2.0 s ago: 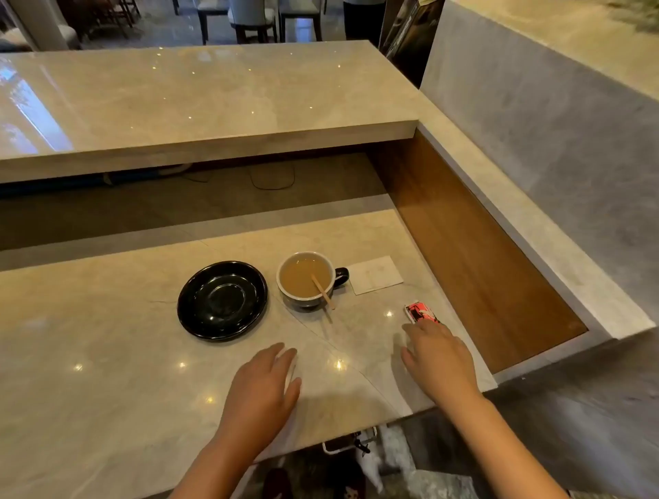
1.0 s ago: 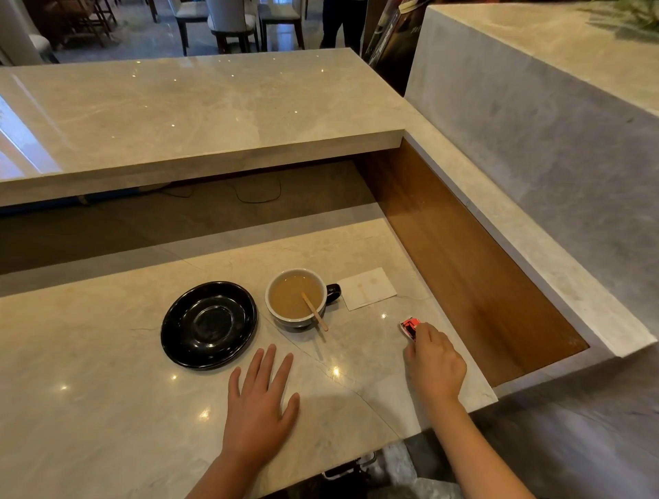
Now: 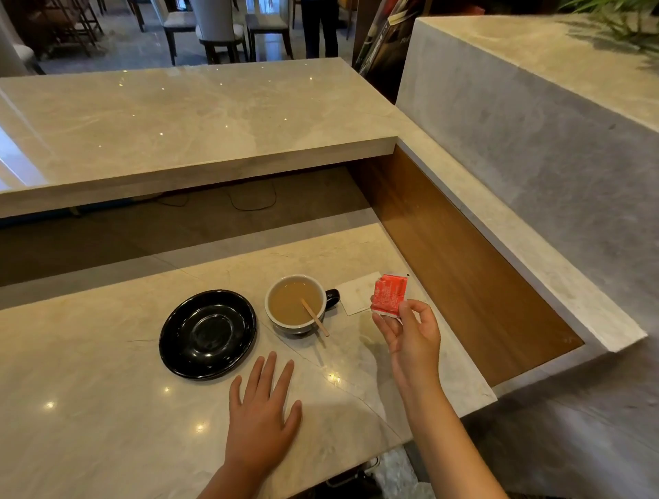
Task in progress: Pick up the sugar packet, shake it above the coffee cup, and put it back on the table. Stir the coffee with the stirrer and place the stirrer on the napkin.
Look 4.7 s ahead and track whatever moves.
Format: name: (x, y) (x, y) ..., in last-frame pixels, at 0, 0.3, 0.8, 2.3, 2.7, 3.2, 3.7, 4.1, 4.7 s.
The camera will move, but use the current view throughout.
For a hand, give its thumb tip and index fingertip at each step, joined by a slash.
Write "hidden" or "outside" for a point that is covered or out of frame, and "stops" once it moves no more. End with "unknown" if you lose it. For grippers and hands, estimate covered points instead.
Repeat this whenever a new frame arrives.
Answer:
red sugar packet: (389, 295) (375, 290) (335, 273) (343, 259) (392, 299) (441, 318) (427, 328) stops
right hand: (401, 302)/(399, 301) (379, 293)/(379, 286) (337, 277)/(344, 264) (347, 273)/(341, 268) (402, 308)/(408, 308) (445, 330)/(447, 332) (418, 338)/(421, 336) (413, 345)/(417, 339) (322, 342)/(318, 315)

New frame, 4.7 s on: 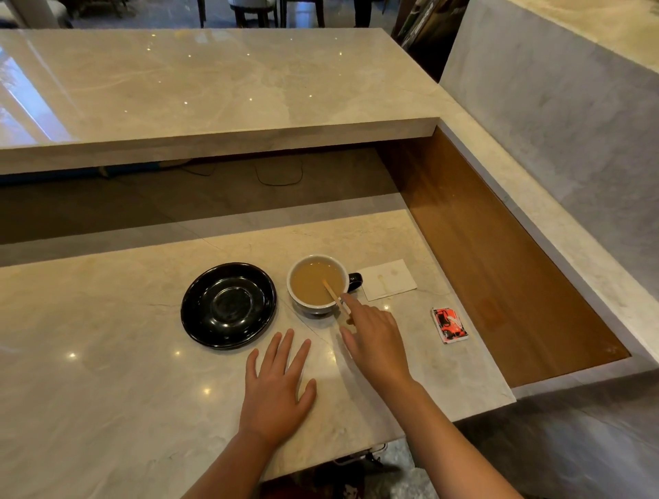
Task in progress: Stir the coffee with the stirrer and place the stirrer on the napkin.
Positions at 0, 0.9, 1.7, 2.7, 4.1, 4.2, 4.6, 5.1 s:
wooden stirrer: (335, 296) (349, 273) (344, 275) (338, 268) (351, 283) (349, 286) (332, 272) (347, 279)
right hand: (342, 324)/(340, 297) (368, 266)/(359, 268) (359, 271)/(351, 271) (353, 263)/(346, 265) (369, 270)/(359, 277) (366, 274)/(356, 279) (359, 257)/(347, 258) (365, 262)/(356, 270)

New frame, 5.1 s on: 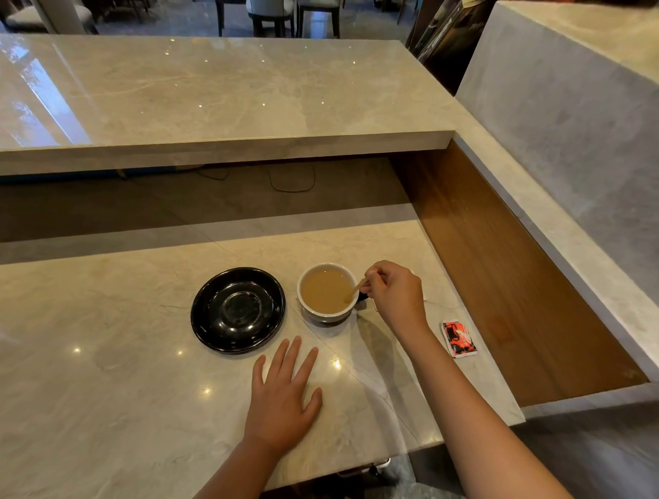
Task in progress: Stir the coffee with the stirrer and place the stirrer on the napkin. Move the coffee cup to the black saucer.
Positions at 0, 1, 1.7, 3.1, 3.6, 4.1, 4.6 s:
wooden stirrer: (356, 288) (404, 279) (403, 303) (390, 294) stops
black coffee cup with white rim: (327, 292) (327, 292) (327, 292) (327, 292) (322, 294) (282, 284) (224, 296)
right hand: (375, 272)/(366, 280) (447, 274)/(438, 271) (421, 341)/(415, 326) (316, 324)/(300, 262) (325, 328)/(300, 273) (282, 317)/(255, 261) (229, 323)/(199, 272)

